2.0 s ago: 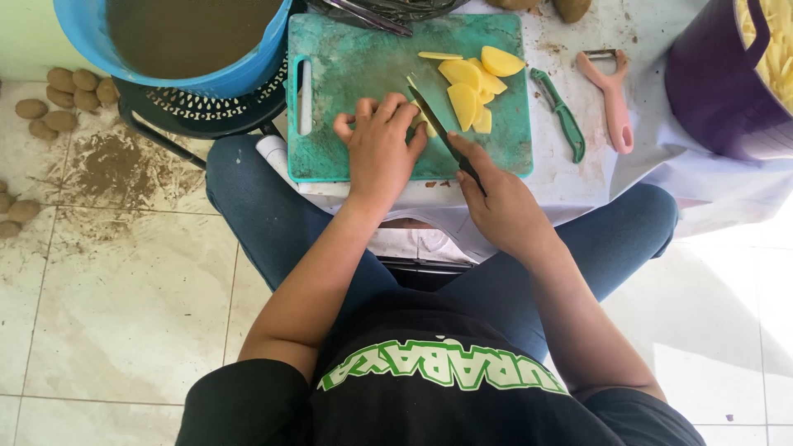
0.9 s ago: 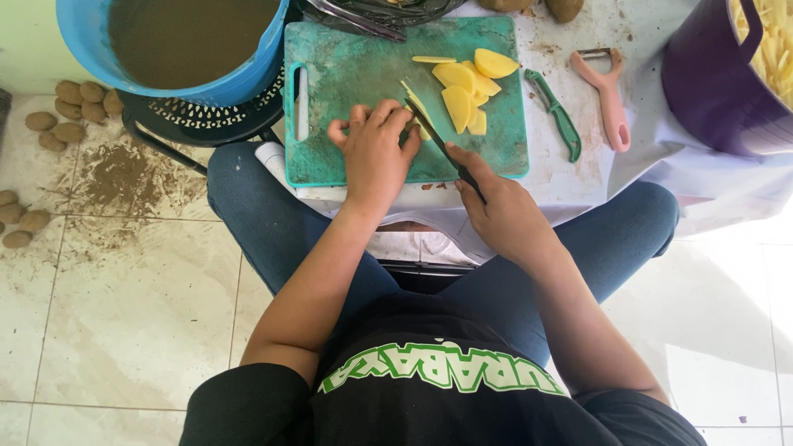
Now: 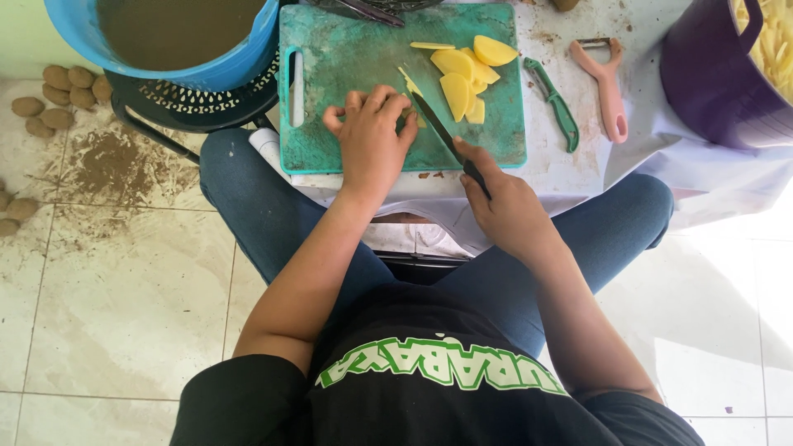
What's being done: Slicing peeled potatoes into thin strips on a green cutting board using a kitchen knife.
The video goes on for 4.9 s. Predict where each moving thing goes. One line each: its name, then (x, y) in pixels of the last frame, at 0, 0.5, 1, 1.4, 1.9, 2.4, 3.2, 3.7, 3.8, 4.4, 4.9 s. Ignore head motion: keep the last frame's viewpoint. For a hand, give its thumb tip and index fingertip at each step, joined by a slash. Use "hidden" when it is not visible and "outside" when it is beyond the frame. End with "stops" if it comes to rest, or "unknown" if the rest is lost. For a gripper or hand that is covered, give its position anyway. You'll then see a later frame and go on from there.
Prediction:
black-handled kitchen knife: (451, 145) (438, 138) (451, 158) (441, 141) (431, 134) (447, 134) (451, 158) (442, 147) (438, 144) (445, 155) (431, 140)
right hand: (468, 179)/(458, 146) (453, 172)/(443, 137) (467, 193)/(455, 158) (456, 177)/(446, 142) (447, 171)/(434, 134) (459, 169)/(452, 132) (462, 190)/(454, 156) (456, 179)/(446, 144) (456, 177)/(444, 143) (464, 189)/(451, 154) (449, 177)/(437, 142)

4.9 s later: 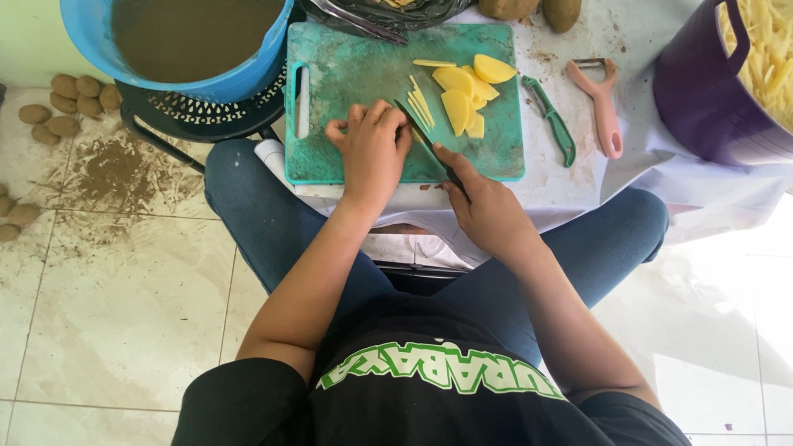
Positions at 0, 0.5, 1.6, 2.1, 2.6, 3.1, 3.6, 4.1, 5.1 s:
black-handled kitchen knife: (432, 150) (444, 162) (446, 153) (430, 146) (455, 147) (437, 146) (447, 163) (440, 153) (439, 152)
right hand: (450, 186)/(439, 152) (460, 193)/(450, 161) (464, 188)/(453, 154) (449, 181)/(435, 148) (470, 180)/(459, 143) (452, 181)/(440, 147) (460, 196)/(450, 162) (454, 186)/(442, 152) (458, 185)/(446, 152)

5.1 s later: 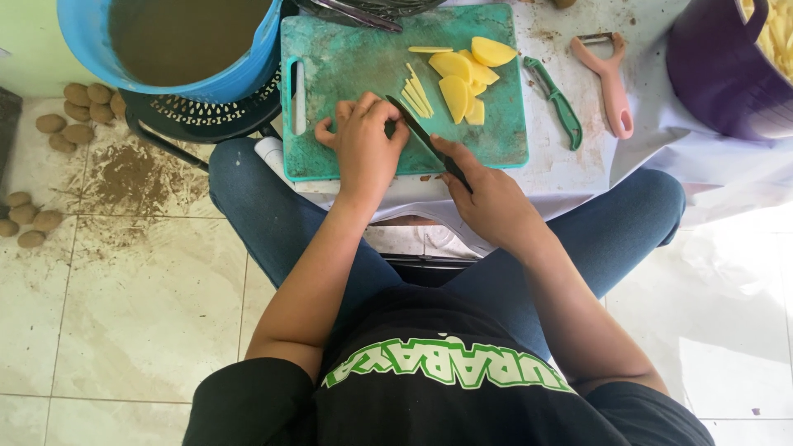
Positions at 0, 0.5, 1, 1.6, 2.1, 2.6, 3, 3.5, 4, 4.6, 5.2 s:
black-handled kitchen knife: (430, 145) (442, 135) (454, 142) (461, 149) (479, 166) (476, 142) (490, 150) (476, 142) (520, 117) outside (559, 132)
bunch of thin potato strips: (416, 94) (416, 94) (416, 94) (416, 94) (416, 94) (416, 94) (416, 94) (410, 101) (452, 50) hidden hidden
left hand: (400, 123)/(398, 123) (394, 118)/(406, 112) (398, 116)/(403, 106) (438, 126)/(423, 111) (418, 113)/(410, 92) (410, 124)/(406, 117) (407, 125)/(408, 117) (404, 127)/(406, 116) (401, 127)/(401, 108) (410, 128)/(408, 109) (404, 130)/(408, 123)
right hand: (450, 179)/(437, 145) (454, 166)/(440, 126) (470, 177)/(457, 148) (474, 183)/(466, 155) (500, 191)/(484, 160) (497, 164)/(487, 139) (516, 166)/(503, 147) (495, 153)/(482, 134) (554, 135)/(534, 109) outside (590, 172)/(583, 125)

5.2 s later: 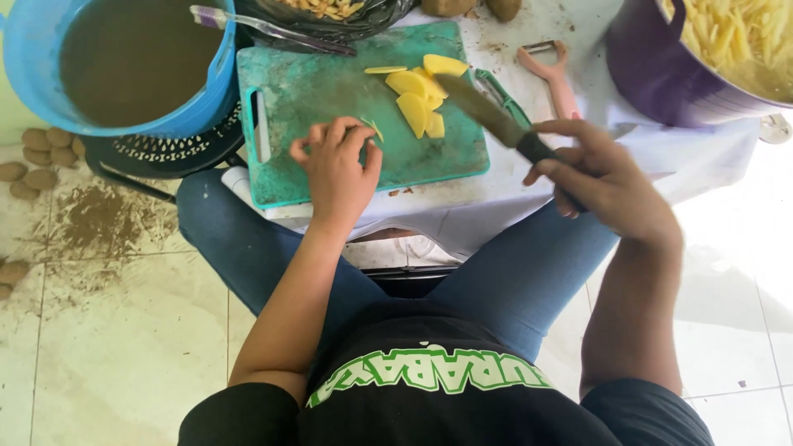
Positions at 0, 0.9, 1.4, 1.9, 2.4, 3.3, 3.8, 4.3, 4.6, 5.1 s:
black-handled kitchen knife: (515, 135) (485, 140) (787, 90) (701, 89) (480, 170) (428, 183) (419, 187) (430, 172) (414, 188) (414, 179)
thin potato sliver: (373, 128) (424, 82) hidden hidden hidden hidden hidden hidden hidden hidden
half-round peeled potato slice: (413, 114) (413, 114) (413, 114) (413, 114) (413, 114) (374, 123) (358, 130) (366, 154) stops
left hand: (370, 144)/(373, 137) (363, 138)/(362, 122) (372, 143)/(369, 126) (371, 142)/(369, 127) (362, 141)/(361, 132) (379, 147)/(372, 124) (372, 139)/(361, 127) (365, 141)/(360, 137) (362, 147)/(358, 133) (356, 148)/(347, 130)
right hand: (547, 170)/(537, 126) (524, 162)/(511, 135) (754, 150)/outside (675, 155)/(711, 104) (500, 197)/(497, 169) (446, 211)/(442, 179) (436, 217)/(428, 184) (448, 202)/(442, 175) (431, 220)/(427, 191) (427, 207)/(422, 179)

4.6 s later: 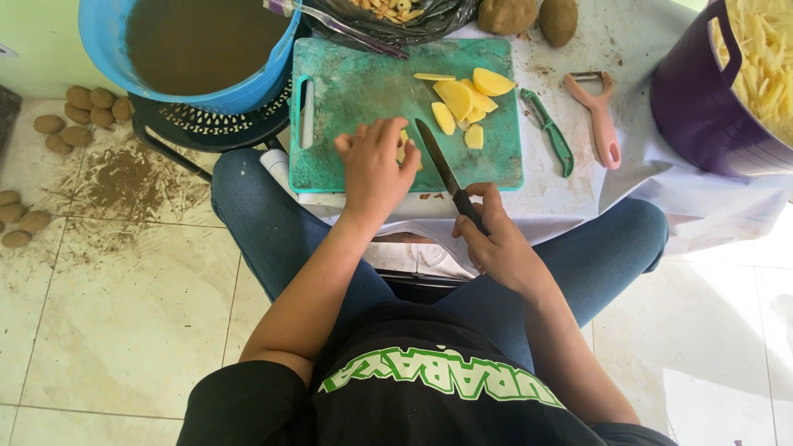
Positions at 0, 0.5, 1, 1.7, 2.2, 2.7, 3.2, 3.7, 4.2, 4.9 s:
black-handled kitchen knife: (454, 187) (456, 178) (435, 171) (432, 171) (438, 174) (438, 169) (431, 164) (440, 182) (435, 168) (441, 179)
left hand: (408, 140)/(407, 125) (402, 141)/(396, 121) (412, 147)/(407, 141) stops
right hand: (466, 220)/(465, 191) (465, 207)/(464, 179) (445, 207)/(439, 166) (442, 205)/(433, 168) (453, 201)/(442, 170) (450, 203)/(442, 166) (441, 198)/(431, 163) (461, 225)/(450, 191) (450, 206)/(440, 170) (458, 215)/(448, 180)

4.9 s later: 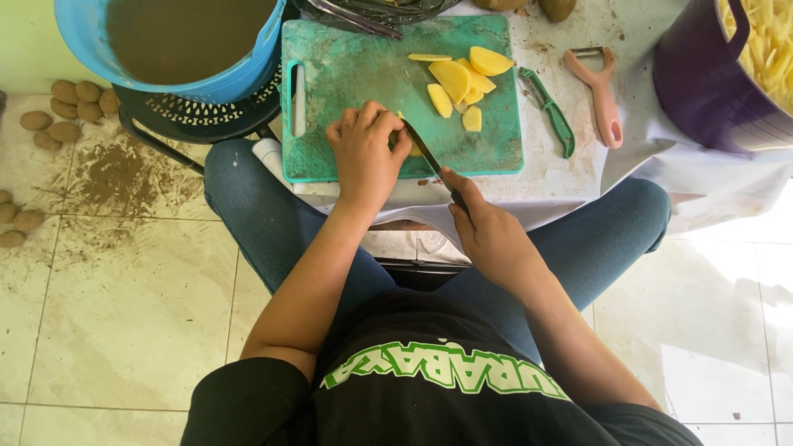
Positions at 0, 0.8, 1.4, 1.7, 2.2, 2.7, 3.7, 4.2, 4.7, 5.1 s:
black-handled kitchen knife: (436, 170) (415, 138) (443, 159) (434, 163) (427, 160) (436, 160) (438, 161) (421, 145) (443, 158) (431, 157)
right hand: (454, 207)/(443, 171) (435, 180)/(424, 148) (459, 197)/(449, 162) (448, 199)/(438, 165) (443, 196)/(430, 160) (451, 194)/(439, 161) (454, 198)/(442, 164) (438, 183)/(426, 153) (459, 191)/(448, 162) (449, 191)/(437, 161)

